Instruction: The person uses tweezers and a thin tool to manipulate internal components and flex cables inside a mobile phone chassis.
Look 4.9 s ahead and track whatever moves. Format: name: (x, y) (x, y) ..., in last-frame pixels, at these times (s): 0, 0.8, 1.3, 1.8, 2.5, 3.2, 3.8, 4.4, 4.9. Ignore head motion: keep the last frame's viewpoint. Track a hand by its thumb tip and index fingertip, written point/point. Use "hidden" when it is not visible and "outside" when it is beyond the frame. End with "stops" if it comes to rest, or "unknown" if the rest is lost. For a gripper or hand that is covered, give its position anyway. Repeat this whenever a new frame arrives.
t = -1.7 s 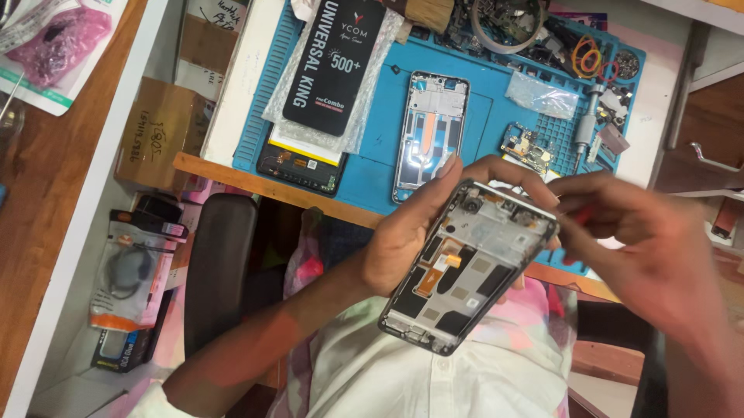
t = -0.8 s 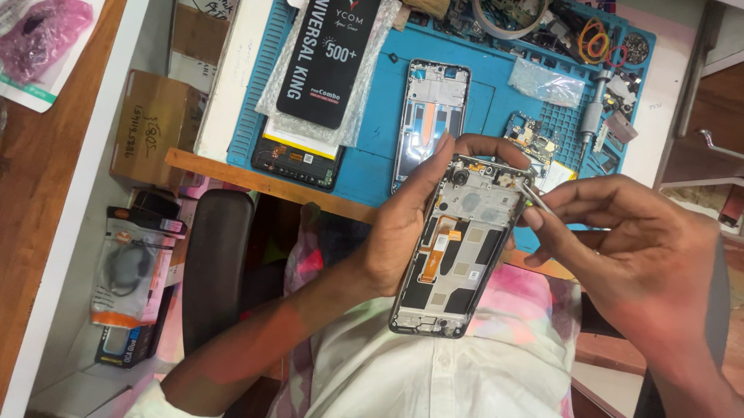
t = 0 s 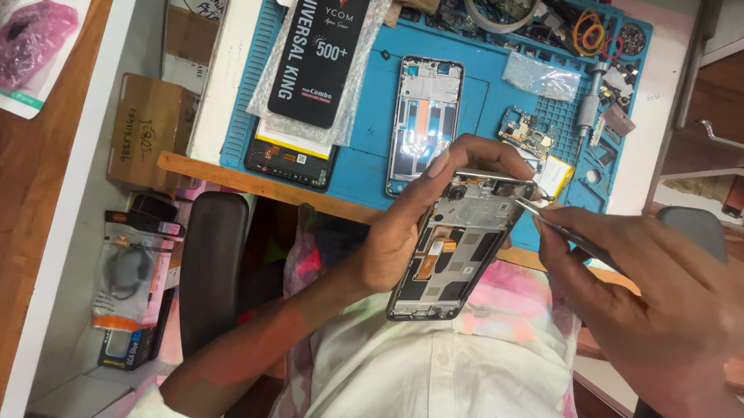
open phone chassis with orange flex cable: (459, 244) (463, 272) (467, 281) (470, 271) (480, 257) (481, 260) (479, 261) (451, 250) (447, 259)
metal tweezers: (572, 236) (578, 259) (576, 258) (581, 257) (553, 264) (556, 269) (550, 265) (630, 272) (602, 245)
left hand: (439, 153)/(504, 183) (429, 149)/(512, 189) (441, 142)/(521, 200) (437, 146)/(513, 193) (446, 243)/(547, 235) (448, 242)/(547, 240) (447, 239)/(542, 238) (379, 164)/(522, 192) (380, 128)/(503, 171)
right hand: (554, 247)/(552, 240) (560, 266)/(559, 249) (553, 266)/(564, 262) (558, 268)/(567, 267) (555, 289)/(574, 259) (559, 299)/(559, 283) (551, 300)/(558, 285) (585, 268)/(603, 243) (603, 264)/(605, 226)

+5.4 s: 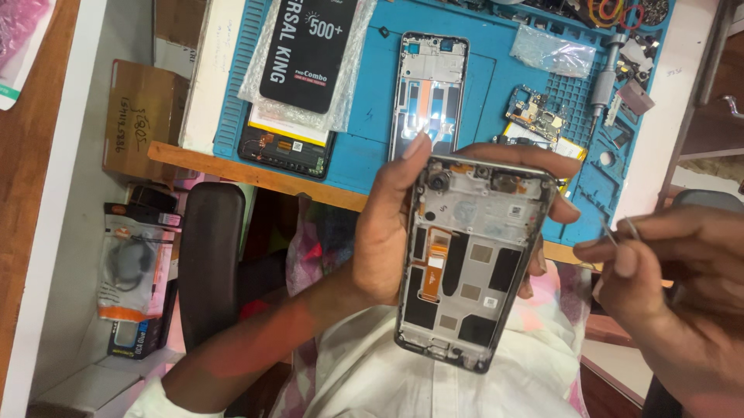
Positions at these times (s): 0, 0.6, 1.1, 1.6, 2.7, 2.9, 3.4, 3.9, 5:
open phone chassis with orange flex cable: (471, 261) (475, 258) (473, 258) (471, 252) (486, 252) (489, 251) (491, 239) (453, 247) (458, 248)
metal tweezers: (618, 238) (565, 225) (561, 214) (594, 226) (536, 273) (537, 272) (537, 218) (487, 309) (493, 312)
left hand: (413, 131)/(537, 179) (446, 156)/(547, 201) (462, 167)/(550, 205) (446, 165)/(531, 184) (471, 206)/(516, 154) (474, 199)/(512, 151) (449, 213)/(489, 117) (430, 272)/(464, 191) (432, 268)/(466, 188)
right hand: (609, 242)/(622, 231) (573, 244)/(595, 215) (583, 228)/(593, 206) (577, 237)/(589, 213) (516, 234)/(519, 210) (515, 231)/(517, 210) (537, 236)/(548, 208) (471, 271)/(476, 244) (472, 269)/(476, 245)

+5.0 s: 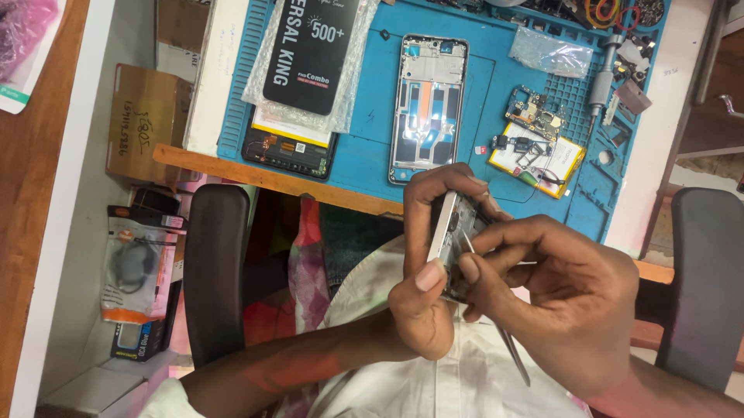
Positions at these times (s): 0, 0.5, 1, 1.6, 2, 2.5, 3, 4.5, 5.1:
open phone chassis with orange flex cable: (462, 250) (441, 235) (434, 230) (419, 207) (424, 210) (413, 207) (414, 204) (415, 200) (425, 206)
left hand: (437, 270)/(468, 191) (376, 216)/(435, 166) (353, 174)/(424, 150) (337, 134)/(393, 109) (349, 139)/(409, 116) (336, 126)/(394, 109) (337, 132)/(397, 110) (324, 134)/(375, 125) (342, 154)/(383, 137)
right hand: (474, 271)/(478, 247) (457, 276)/(463, 240) (515, 289)/(507, 277) (487, 280)/(475, 264) (451, 269)/(439, 255) (449, 273)/(434, 246) (441, 259)/(442, 236) (459, 251)/(462, 181) (435, 251)/(472, 177)

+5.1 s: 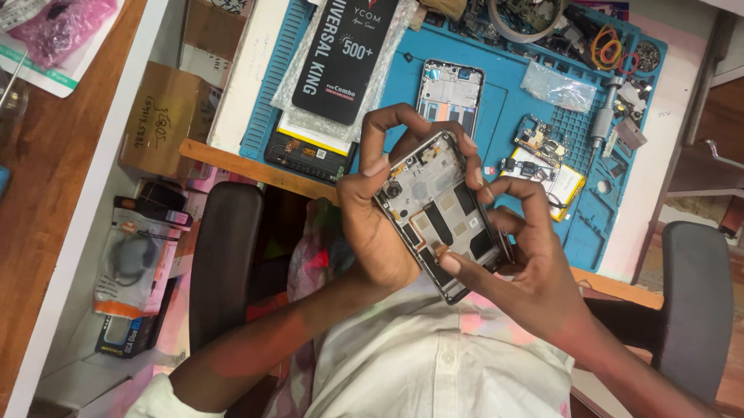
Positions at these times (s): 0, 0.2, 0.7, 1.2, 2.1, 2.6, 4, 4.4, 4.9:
open phone chassis with orange flex cable: (445, 216) (445, 216) (448, 217) (446, 221) (447, 227) (456, 236) (446, 224) (457, 234) (472, 254)
metal tweezers: hidden hidden hidden (525, 264) hidden hidden (552, 231) (511, 234) (492, 219)
left hand: (380, 161)/(418, 150) (386, 162)/(423, 150) (385, 166)/(428, 153) (396, 158)/(437, 156) (404, 164)/(441, 153) (409, 180)/(446, 171) (381, 130)/(423, 123) (394, 128)/(463, 128) (442, 150)/(502, 166)
right hand: (447, 260)/(485, 194) (456, 255)/(456, 223) (449, 270)/(486, 206) (460, 260)/(457, 244) (443, 255)/(475, 227) (452, 265)/(457, 249) (521, 249)/(518, 188) (510, 245)/(510, 215) (484, 232)/(489, 211)

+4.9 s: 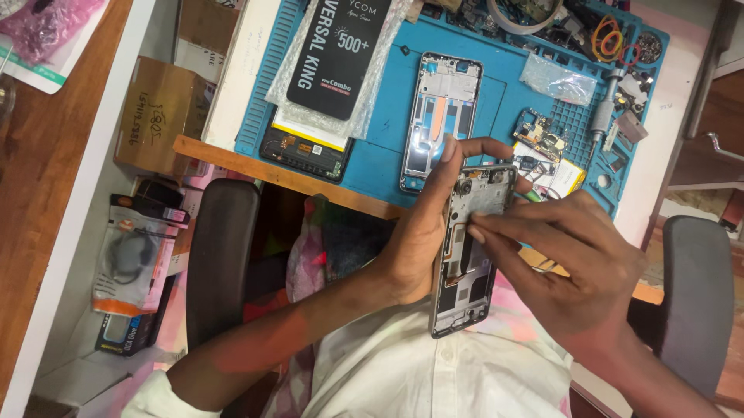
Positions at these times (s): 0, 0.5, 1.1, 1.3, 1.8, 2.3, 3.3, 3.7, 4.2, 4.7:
open phone chassis with orange flex cable: (471, 251) (463, 236) (460, 233) (465, 240) (472, 245) (474, 240) (467, 227) stops
metal tweezers: (491, 216) (479, 255) (545, 277) (570, 245) (559, 253) (527, 262) (471, 279) (461, 276) (457, 276) (460, 282)
left hand: (440, 146)/(501, 162) (427, 138)/(485, 146) (431, 141)/(488, 146) (428, 140)/(493, 147) (432, 130)/(498, 169) (429, 141)/(495, 164) (406, 133)/(485, 155) (404, 141)/(482, 159) (410, 151)/(488, 167) (401, 146)/(478, 165)
right hand: (482, 229)/(488, 208) (478, 260)/(490, 245) (490, 272)/(496, 253) (520, 230)/(517, 204) (503, 257)/(503, 222) (460, 280)/(468, 248) (471, 286)/(476, 265) (461, 291)/(458, 272) (461, 294)/(455, 276) (463, 297)/(463, 279)

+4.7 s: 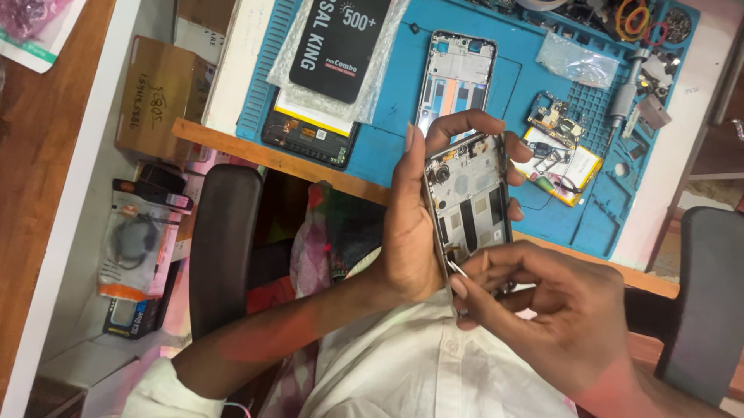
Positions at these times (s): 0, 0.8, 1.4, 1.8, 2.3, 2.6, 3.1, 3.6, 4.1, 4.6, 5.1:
open phone chassis with orange flex cable: (470, 221) (476, 272) stops
metal tweezers: (463, 273) (519, 240) (518, 243) (514, 236) (490, 240) (493, 229) (503, 228) (517, 230) stops
left hand: (403, 128)/(485, 150) (470, 151)/(527, 195) (473, 157)/(530, 194) (476, 158)/(533, 198) (475, 160)/(532, 188) (473, 158)/(530, 185) (471, 158)/(527, 186) (469, 160)/(520, 191) (468, 155)/(522, 187) stops
right hand: (466, 289)/(466, 270) (497, 239)/(503, 214) (499, 235)/(507, 214) (493, 236)/(496, 215) (492, 238)/(490, 221) (493, 231)/(496, 212) (490, 231)/(496, 208) (490, 230)/(493, 207) stops

